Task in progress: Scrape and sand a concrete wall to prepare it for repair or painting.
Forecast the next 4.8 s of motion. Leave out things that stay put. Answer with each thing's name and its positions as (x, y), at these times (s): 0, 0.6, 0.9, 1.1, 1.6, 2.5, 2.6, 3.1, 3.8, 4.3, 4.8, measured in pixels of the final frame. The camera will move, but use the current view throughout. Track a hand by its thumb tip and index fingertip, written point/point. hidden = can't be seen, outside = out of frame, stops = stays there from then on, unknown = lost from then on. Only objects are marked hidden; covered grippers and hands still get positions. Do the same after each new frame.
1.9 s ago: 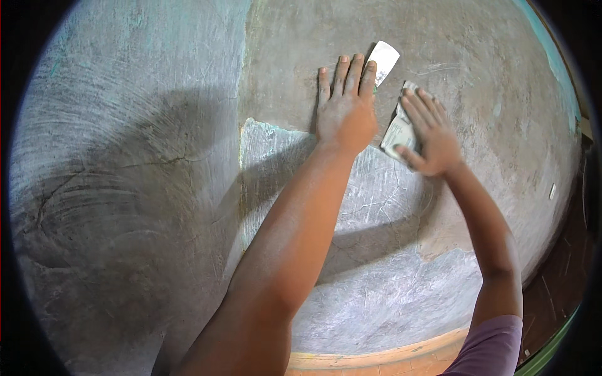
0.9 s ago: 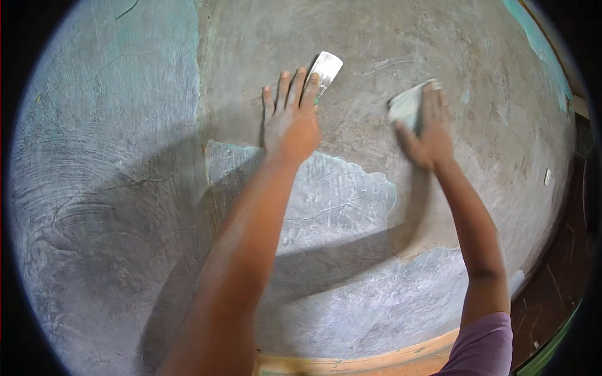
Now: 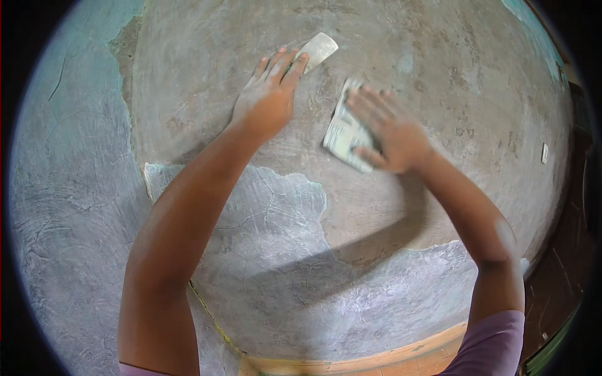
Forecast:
metal scraper with green handle: (310, 56) (319, 55) (323, 54) (320, 58) (326, 56) (326, 57) (326, 57) (324, 57) (321, 58) (328, 54) (327, 56)
folded sheet of sandpaper: (350, 130) (376, 90) (355, 116) (340, 134) (365, 92) (376, 86) (343, 134) (360, 103) (352, 125) (406, 71) (398, 83)
right hand: (365, 134)/(368, 85) (372, 110)/(387, 66) unknown

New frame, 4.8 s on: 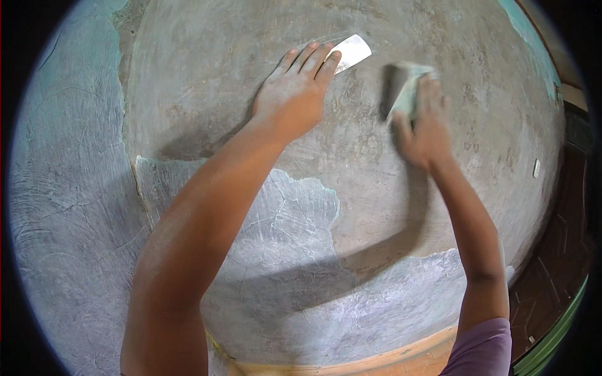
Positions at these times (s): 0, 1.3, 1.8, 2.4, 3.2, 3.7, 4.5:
metal scraper with green handle: (343, 57) (332, 58) (344, 66) (373, 199) (397, 268) (390, 287) (411, 312)
folded sheet of sandpaper: (409, 92) (384, 141) (379, 165) (442, 186) (444, 259) (431, 281) (447, 304)
left hand: (313, 85)/(333, 55) (304, 85)/(328, 57) (314, 93)/(341, 68) (376, 227)/(364, 188) (395, 286)/(387, 263) (385, 303)/(386, 286) (403, 320)/(408, 311)
right hand: (388, 123)/(413, 82) (394, 161)/(407, 115) (381, 191)/(397, 144) (422, 208)/(442, 179) (429, 267)/(442, 250) (424, 284)/(434, 273) (444, 305)/(442, 306)

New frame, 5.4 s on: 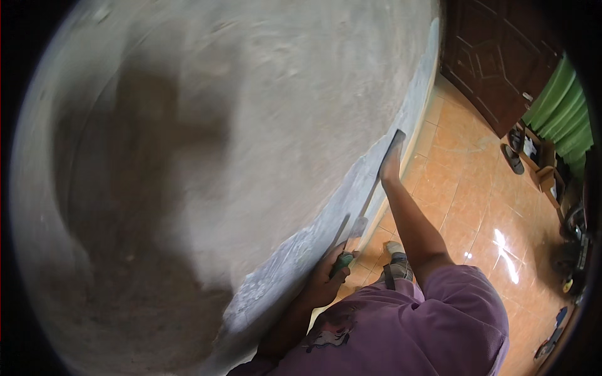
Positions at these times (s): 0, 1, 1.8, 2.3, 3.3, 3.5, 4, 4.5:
metal scraper with green handle: (352, 244) (352, 222) (362, 217) (357, 224) (375, 200) (378, 196) (382, 184) (389, 168)
folded sheet of sandpaper: (394, 149) (380, 150) (388, 130) (375, 162) (399, 144) (385, 143) (401, 123) (413, 96)
left hand: (347, 269)/(349, 243) (355, 241)/(355, 227) (366, 236)/(368, 225) (358, 242)/(363, 231) (376, 216)/(377, 207) (380, 210)/(379, 204) (388, 193)/(385, 196) (398, 174)/(391, 179)
right hand: (396, 142)/(394, 135) (380, 149)/(393, 139) (386, 133)/(396, 127) (375, 158)/(389, 144) (394, 139)/(399, 141) (387, 135)/(397, 135) (394, 123)/(404, 115) (406, 96)/(414, 95)

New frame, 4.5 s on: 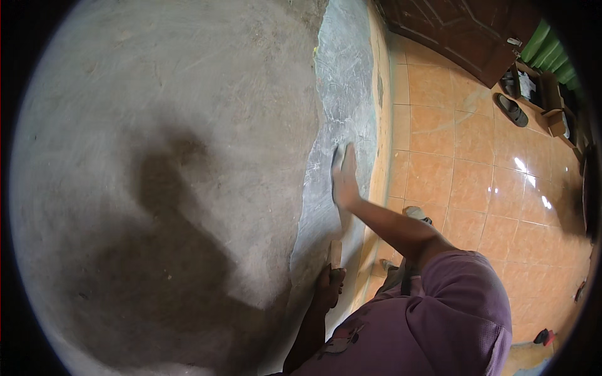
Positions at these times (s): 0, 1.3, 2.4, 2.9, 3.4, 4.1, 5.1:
metal scraper with green handle: (336, 261) (337, 248) (352, 215) (357, 222) (358, 214) (360, 198) (357, 192)
folded sheet of sandpaper: (339, 163) (348, 121) (351, 129) (345, 139) (361, 132) stops
left hand: (344, 271)/(342, 270) (348, 256)/(348, 257) (364, 222)/(362, 224) (366, 231)/(364, 232) (367, 223)/(365, 226) (370, 207)/(366, 209) (368, 201)/(365, 203)
right hand: (325, 178)/(343, 151) (343, 125)/(349, 116) (347, 129)/(359, 128) (338, 147)/(353, 132) (356, 128)/(369, 122) (357, 127)/(369, 126) (356, 135)/(367, 136)

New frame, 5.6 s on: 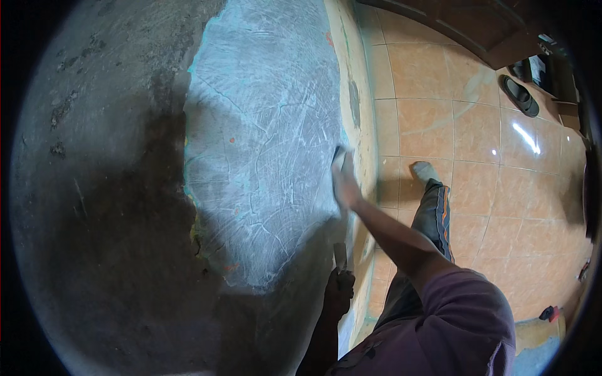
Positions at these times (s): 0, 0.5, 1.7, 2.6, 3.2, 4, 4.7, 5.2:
metal scraper with green handle: (340, 263) (339, 258) (345, 250) (351, 249) (336, 242) (338, 249) (338, 250) (348, 242)
folded sheet of sandpaper: (338, 166) (351, 150) (333, 153) (331, 163) (339, 135) (331, 143) (330, 139) (343, 154)
left hand: (351, 274)/(350, 275) (350, 270)/(349, 270) (356, 263)/(354, 264) (362, 262)/(359, 260) (350, 255)/(348, 254) (353, 259)/(351, 259) (352, 260)/(349, 260) (359, 250)/(355, 253)
right hand: (334, 163)/(350, 153) (342, 158)/(354, 152) (329, 153)/(343, 141) (328, 158)/(344, 143) (334, 135)/(345, 132) (330, 141)/(344, 139) (326, 142)/(343, 134) (332, 152)/(347, 142)

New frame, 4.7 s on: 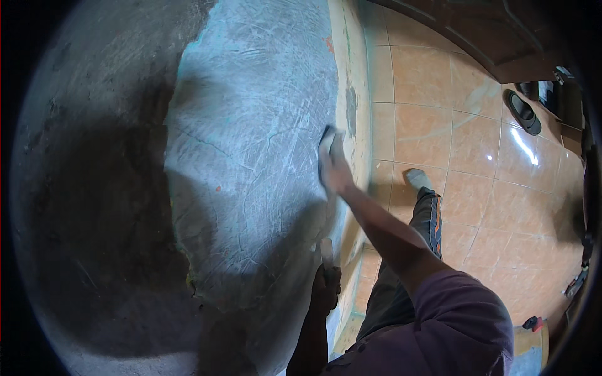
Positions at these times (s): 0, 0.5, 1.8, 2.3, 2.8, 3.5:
metal scraper with green handle: (327, 259) (337, 252) (359, 248) (363, 242) (367, 239) (369, 257)
folded sheet of sandpaper: (326, 148) (338, 164) (339, 171) (352, 159) (331, 185) (345, 174)
left hand: (340, 270)/(337, 270) (347, 262)/(343, 264) (367, 250)/(365, 249) (371, 248)/(369, 246) (373, 260)/(367, 252) (378, 255)/(370, 245)
right hand: (322, 153)/(341, 141) (327, 162)/(343, 150) (340, 174)/(346, 155) (342, 164)/(356, 150) (324, 201)/(339, 172) (336, 181)/(352, 163)

